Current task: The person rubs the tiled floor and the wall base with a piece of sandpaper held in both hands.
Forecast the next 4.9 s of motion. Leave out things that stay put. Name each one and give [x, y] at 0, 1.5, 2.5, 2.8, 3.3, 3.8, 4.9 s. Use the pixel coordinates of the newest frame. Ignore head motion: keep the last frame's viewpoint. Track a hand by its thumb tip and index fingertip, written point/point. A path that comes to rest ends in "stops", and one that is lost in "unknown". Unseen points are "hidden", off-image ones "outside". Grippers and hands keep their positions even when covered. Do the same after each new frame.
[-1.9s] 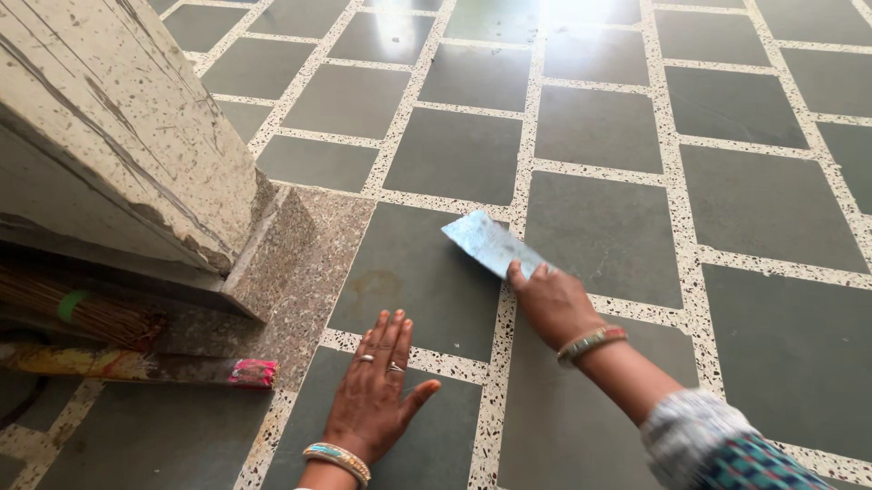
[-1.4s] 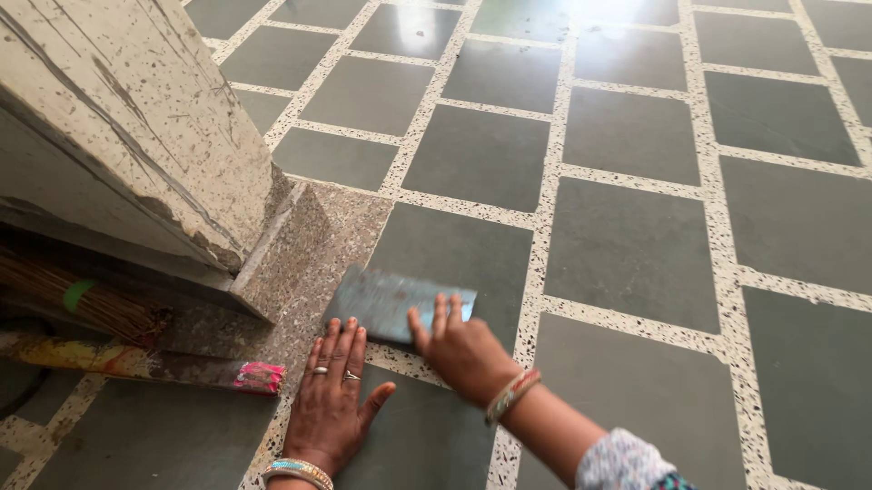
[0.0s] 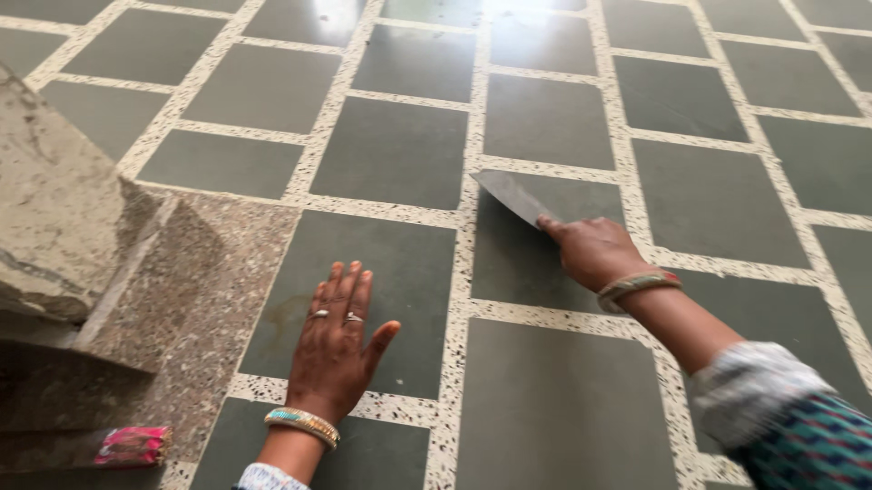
flat blue-grey rectangular sanding sheet: [518, 199] [640, 329] [721, 374] outside [754, 392] [757, 444] outside
left hand: [396, 324]/[364, 269] [584, 443]/[574, 362] [680, 415]/[716, 373] outside [733, 426]/[759, 393] [731, 474]/[762, 443] outside
right hand: [567, 239]/[541, 221] [704, 369]/[671, 328] [792, 419]/[746, 368] outside [829, 450]/[787, 391] outside/[786, 439] outside

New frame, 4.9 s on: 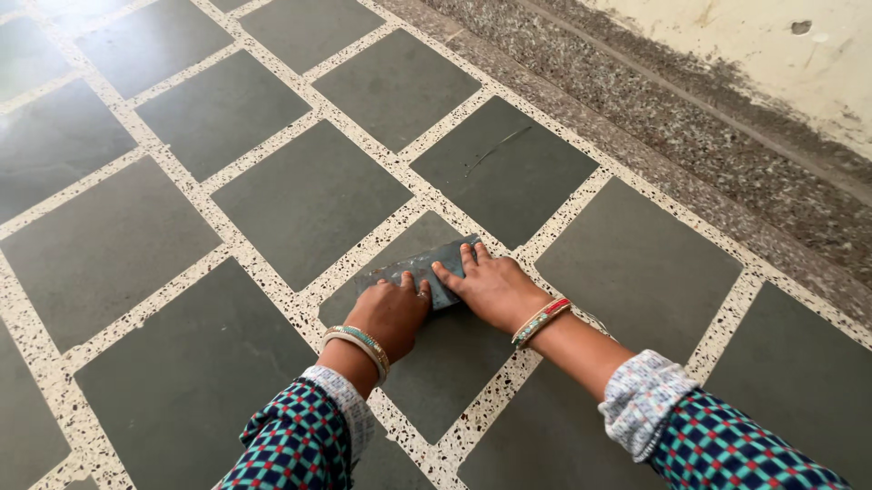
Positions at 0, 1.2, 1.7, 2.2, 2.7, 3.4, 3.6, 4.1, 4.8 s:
flat blue-grey rectangular sanding sheet: [425, 276] [531, 319] [522, 244] [518, 263] [465, 177] [447, 214] [434, 202] [394, 296] [349, 351]
left hand: [404, 315]/[423, 277] [513, 362]/[529, 321] [503, 275]/[523, 245] [501, 303]/[516, 266] [444, 207]/[467, 179] [421, 246]/[434, 223] [409, 232]/[428, 206] [368, 338]/[387, 296] [312, 395]/[328, 368]
right hand: [471, 280]/[439, 260] [584, 339]/[546, 300] [570, 259]/[538, 229] [568, 287]/[536, 250] [510, 187]/[481, 170] [483, 227]/[455, 200] [473, 208]/[443, 189] [438, 311]/[411, 277] [385, 367]/[358, 332]

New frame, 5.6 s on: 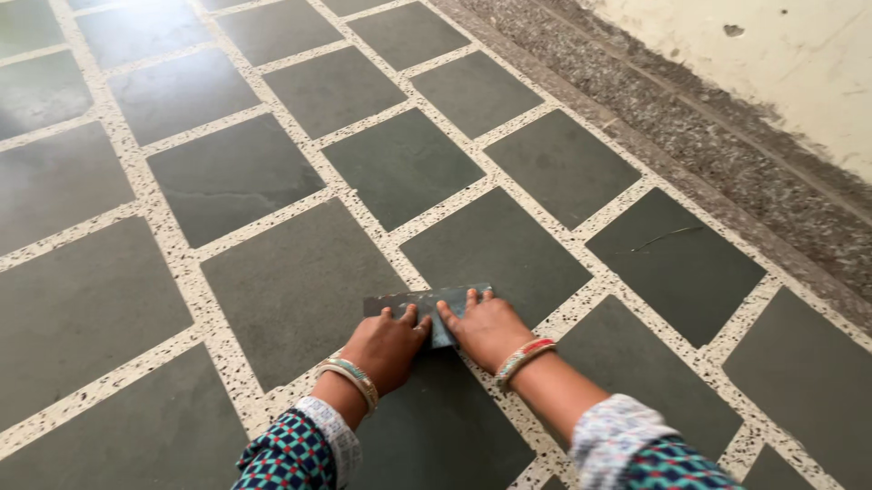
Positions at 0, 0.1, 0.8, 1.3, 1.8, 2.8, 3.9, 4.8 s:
flat blue-grey rectangular sanding sheet: [431, 316] [432, 325] [353, 279] [370, 307] [354, 258] [270, 348] [243, 379] [278, 387]
left hand: [404, 349]/[426, 315] [406, 357]/[424, 325] [331, 312]/[343, 280] [360, 339]/[367, 316] [338, 275]/[346, 259] [246, 387]/[262, 349] [211, 429]/[242, 387] [250, 437]/[277, 386]
right hand: [466, 325]/[441, 300] [468, 337]/[444, 309] [387, 278]/[358, 259] [421, 309]/[384, 286] [401, 253]/[368, 240] [311, 339]/[273, 326] [297, 370]/[254, 353] [336, 387]/[294, 357]

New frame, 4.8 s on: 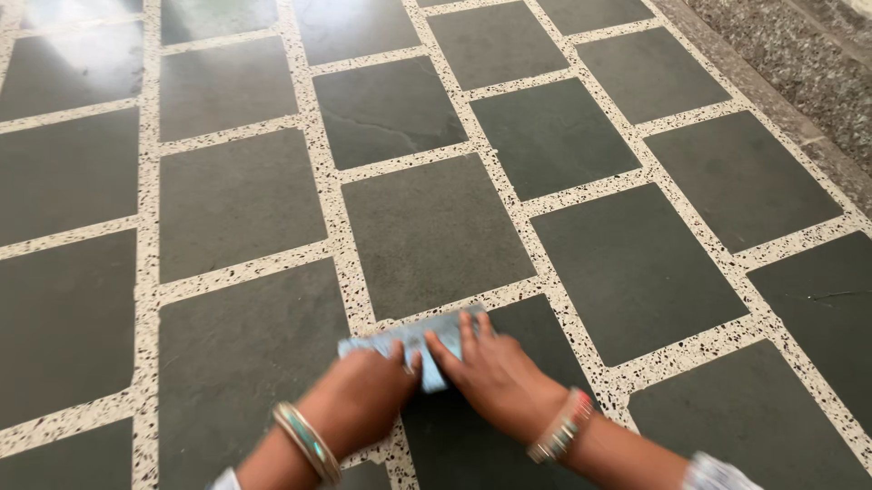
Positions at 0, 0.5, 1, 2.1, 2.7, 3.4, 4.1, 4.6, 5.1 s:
flat blue-grey rectangular sanding sheet: [416, 348] [415, 272] [573, 347] [569, 266] [614, 295] [719, 308] [670, 199] [684, 298] [683, 200]
thin broom straw: [845, 294] [845, 294] [845, 294] [845, 294] [845, 294] [845, 294] [758, 159] [749, 171] [761, 176]
left hand: [384, 386]/[413, 347] [395, 303]/[412, 280] [567, 383]/[568, 359] [554, 299]/[569, 273] [596, 320]/[611, 296] [713, 351]/[722, 317] [669, 225]/[681, 200] [672, 334]/[681, 305] [666, 215]/[663, 206]
right hand: [468, 365]/[435, 325] [461, 274]/[428, 249] [632, 372]/[588, 328] [607, 282]/[578, 251] [655, 321]/[626, 278] [809, 344]/[771, 302] [722, 208]/[699, 187] [753, 329]/[721, 291] [719, 206]/[696, 187]

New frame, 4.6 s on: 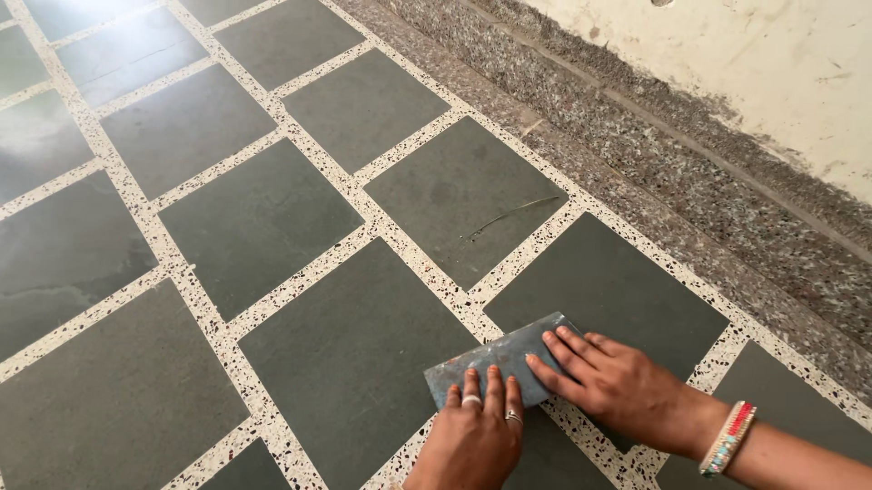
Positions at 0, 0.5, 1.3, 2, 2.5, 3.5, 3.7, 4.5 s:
flat blue-grey rectangular sanding sheet: [504, 367] [470, 257] [420, 305] [402, 360] [425, 298] [437, 212] [529, 298] [526, 270]
thin broom straw: [514, 212] [525, 214] [431, 148] stops
left hand: [506, 413]/[505, 373] [456, 283]/[453, 272] [409, 345]/[419, 309] [392, 411]/[399, 364] [397, 331]/[404, 298] [410, 256]/[414, 219] [504, 334]/[522, 294] [511, 308]/[519, 269]
right hand: [573, 377]/[532, 348] [506, 250]/[481, 236] [476, 307]/[445, 290] [469, 366]/[429, 346] [465, 303]/[450, 281] [573, 327]/[575, 281] [571, 323]/[592, 276] [567, 316]/[594, 271]

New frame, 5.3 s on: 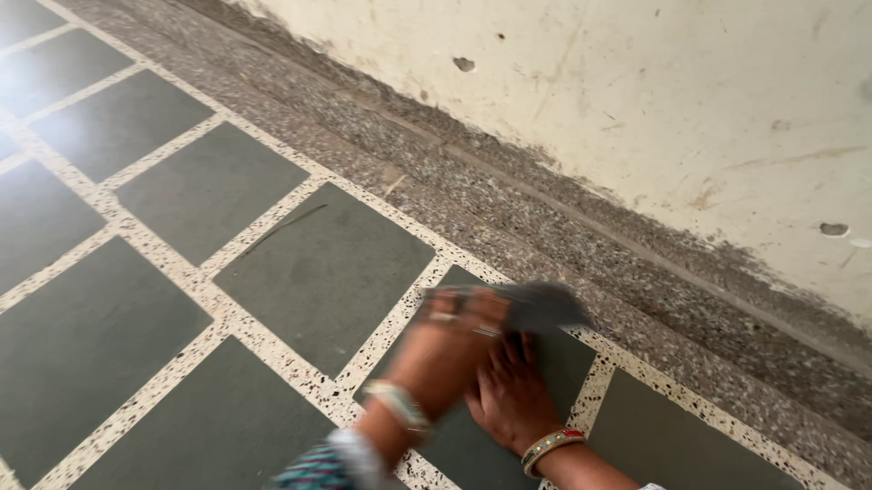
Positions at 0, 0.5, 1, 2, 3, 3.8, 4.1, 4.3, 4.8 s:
flat blue-grey rectangular sanding sheet: [507, 308] [515, 285] [283, 240] [303, 216] [429, 292] [451, 324] [407, 276] [306, 274] [363, 343]
left hand: [474, 340]/[496, 297] [496, 319]/[516, 278] [272, 274]/[267, 266] [298, 255]/[278, 235] [410, 330]/[434, 290] [463, 372]/[463, 336] [405, 314]/[407, 283] [305, 306]/[291, 275] [336, 391]/[348, 337]
right hand: [461, 379]/[472, 326] [456, 385]/[471, 341] [453, 378]/[473, 322] [451, 378]/[473, 321] [477, 244]/[488, 247] [449, 284]/[457, 263] [479, 322]/[496, 312] [478, 329]/[494, 321] [400, 359]/[409, 349]

